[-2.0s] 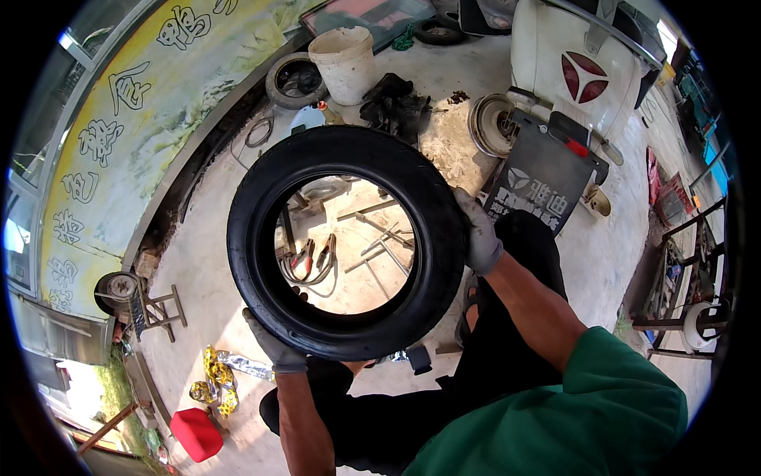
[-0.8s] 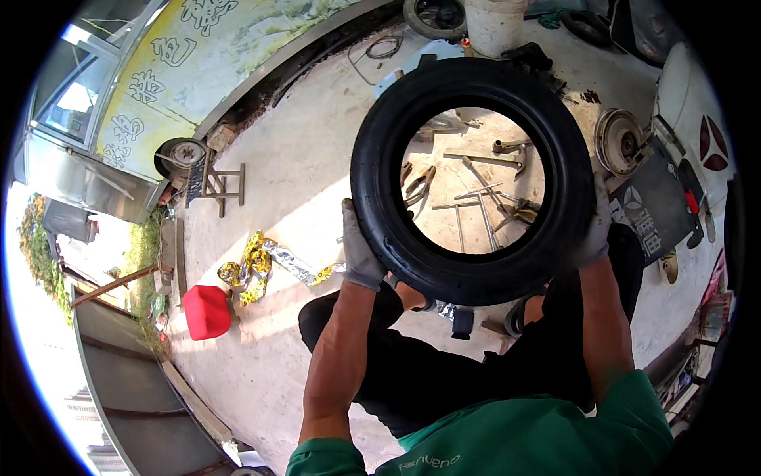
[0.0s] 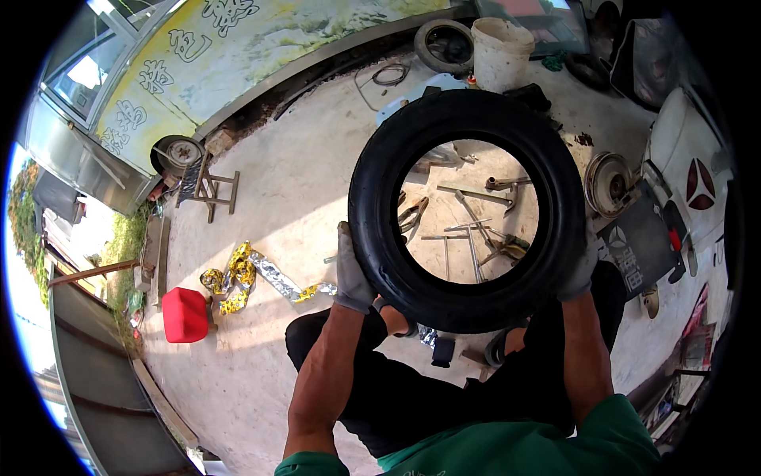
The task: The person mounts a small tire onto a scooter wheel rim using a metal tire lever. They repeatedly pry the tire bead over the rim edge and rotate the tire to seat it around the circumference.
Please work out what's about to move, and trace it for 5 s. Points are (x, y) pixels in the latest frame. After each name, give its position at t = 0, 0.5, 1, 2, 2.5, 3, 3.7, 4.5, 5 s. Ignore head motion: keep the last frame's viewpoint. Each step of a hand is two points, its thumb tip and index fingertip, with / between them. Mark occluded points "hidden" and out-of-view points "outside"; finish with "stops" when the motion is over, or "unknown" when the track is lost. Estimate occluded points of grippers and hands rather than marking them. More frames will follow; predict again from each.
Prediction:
black tire with orange label: (467, 211) (465, 210) (464, 210) (462, 211) (458, 209) (448, 277) (466, 255) (465, 266) (461, 262)
left hand: (340, 226)/(375, 215) (334, 227)/(369, 214) (335, 227)/(370, 214) (329, 230)/(365, 216) (354, 244)/(352, 224) (318, 221)/(346, 207) (336, 230)/(353, 224) (343, 227)/(358, 224) (344, 226)/(357, 223)
right hand: (589, 227)/(569, 210) (590, 226)/(569, 210) (592, 227)/(569, 210) (586, 228)/(569, 215) (585, 219)/(567, 197) (546, 221)/(528, 219) (566, 224)/(554, 203) (570, 216)/(553, 207) (573, 217)/(559, 211)

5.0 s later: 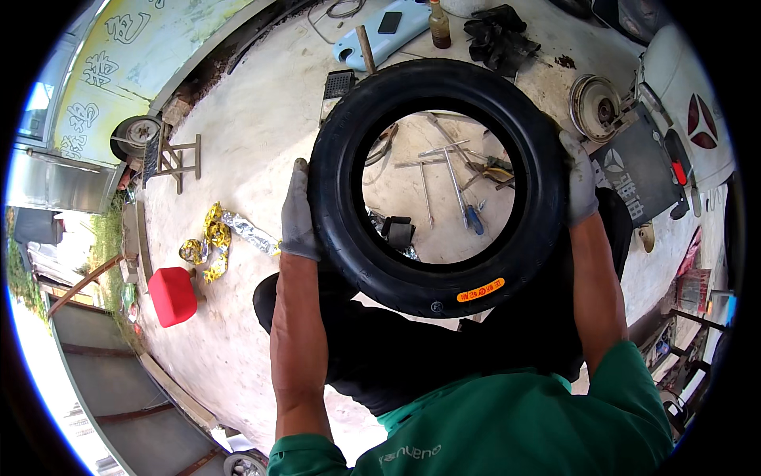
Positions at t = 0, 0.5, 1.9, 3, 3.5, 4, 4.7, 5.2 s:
black tire with orange label: (438, 188) (434, 184) (439, 169) (445, 134) (454, 56) (544, 59) (529, 103) (532, 103)
left hand: (298, 165)/(316, 158) (294, 167)/(316, 158) (405, 189)/(371, 125) (432, 164)/(403, 125) (435, 69)/(404, 38) (527, 57)/(502, 36) (506, 91)/(511, 88) (575, 91)/(572, 83)
right hand: (565, 135)/(548, 127) (565, 138)/(544, 126) (513, 138)/(509, 129) (455, 153)/(445, 158) (485, 111)/(467, 117) (572, 111)/(553, 111) (571, 127)/(566, 130) (584, 148)/(587, 161)

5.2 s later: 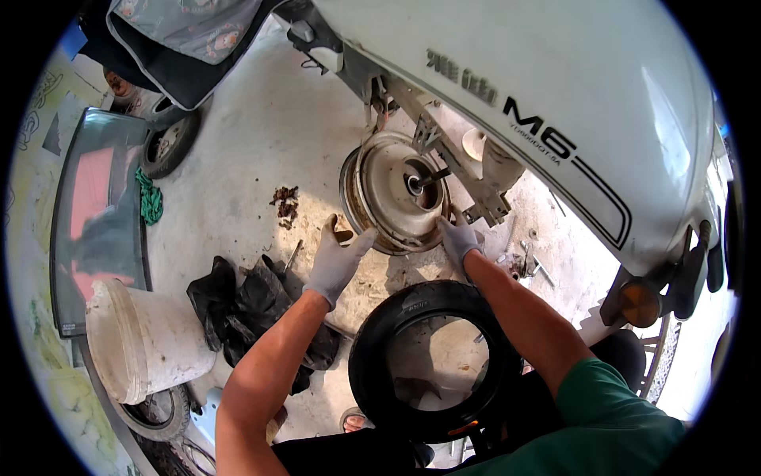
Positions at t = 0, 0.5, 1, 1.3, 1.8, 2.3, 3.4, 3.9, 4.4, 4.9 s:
black tire with orange label: (435, 361) (435, 361) (435, 361) (430, 362) (428, 366) (416, 375) (393, 388) (410, 383) (409, 382) (394, 383)
beige metal scooter wheel rim: (395, 193) (390, 209) (346, 244) (343, 242) (345, 241) stops
left hand: (372, 238)/(338, 222) (363, 231)/(342, 204) (297, 261)/(289, 231) (285, 258)/(281, 232) (291, 253)/(283, 229) (297, 253)/(287, 229) (309, 256)/(293, 238) (306, 255)/(292, 233) (304, 263)/(290, 239) (311, 251)/(294, 232)
right hand: (437, 218)/(447, 209) (428, 241)/(426, 241) (392, 280)/(390, 275) (410, 283)/(409, 271) (423, 313)/(425, 292) (419, 325)/(407, 301) (399, 339)/(388, 297) (396, 339)/(386, 300) (395, 335)/(383, 290) (397, 324)/(387, 283)

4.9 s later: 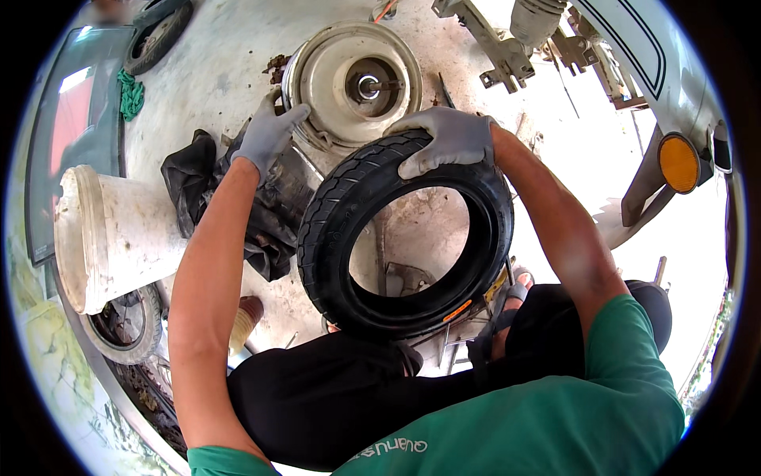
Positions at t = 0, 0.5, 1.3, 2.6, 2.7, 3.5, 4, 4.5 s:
black tire with orange label: (405, 236) (411, 234) (408, 234) (380, 93) (371, 84) (344, 84) (323, 107) (329, 100)
left hand: (306, 107)/(288, 94) (315, 94)/(286, 86) (301, 151)/(304, 151) (245, 83)/(243, 78) (247, 70)/(245, 68) (237, 83)/(233, 83) (210, 134)/(213, 125) (217, 113)/(222, 105)
right hand: (405, 176)/(392, 138) (405, 160)/(402, 135) (402, 159)/(397, 134) (438, 48)/(461, 16) (433, 65)/(453, 38) (450, 61)/(440, 68) (423, 43)/(397, 47) (432, 40)/(401, 51)

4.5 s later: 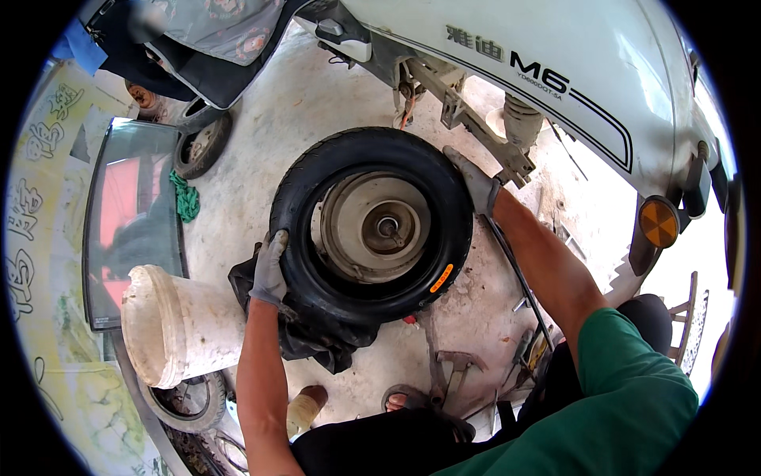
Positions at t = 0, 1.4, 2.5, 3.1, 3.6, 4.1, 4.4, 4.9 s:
left hand: (277, 235)/(279, 225) (267, 213)/(274, 207) (264, 229)/(279, 233) (273, 231)/(286, 233) (269, 230)/(274, 232) (263, 227)/(271, 231) (264, 229)/(274, 231) (269, 230)/(278, 231)
right hand: (447, 148)/(424, 162) (417, 161)/(421, 147) (417, 180)/(438, 157) (418, 179)/(437, 159) (396, 173)/(426, 152) (391, 169)/(427, 154) (398, 171)/(426, 154) (403, 173)/(431, 157)

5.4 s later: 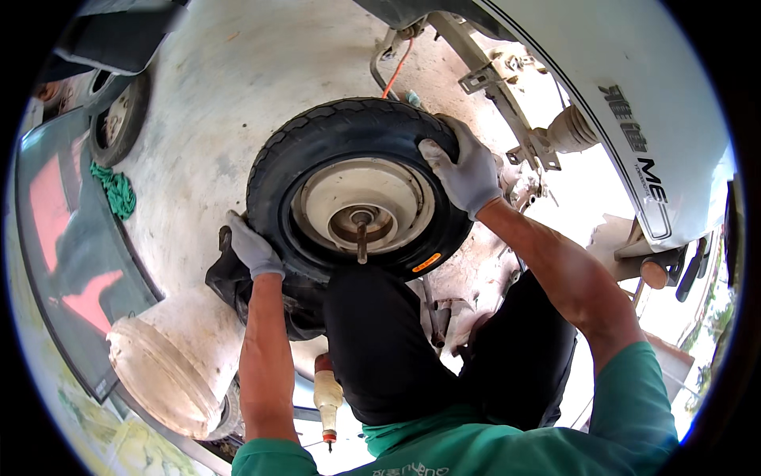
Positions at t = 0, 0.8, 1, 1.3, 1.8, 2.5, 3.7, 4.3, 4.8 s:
left hand: (231, 214)/(238, 209) (241, 203)/(230, 196) (267, 224)/(237, 220) (285, 239)/(241, 237) (281, 240)/(233, 240) (290, 242)/(251, 250) (434, 287)/(418, 274) (451, 313)/(442, 311) (434, 298)/(430, 293)
right hand: (420, 148)/(441, 119) (408, 132)/(435, 112) (404, 132)/(432, 114) (404, 138)/(429, 114) (404, 140)/(425, 113) (408, 162)/(422, 142) (414, 157)/(421, 116) (410, 151)/(403, 118) (419, 148)/(404, 116)

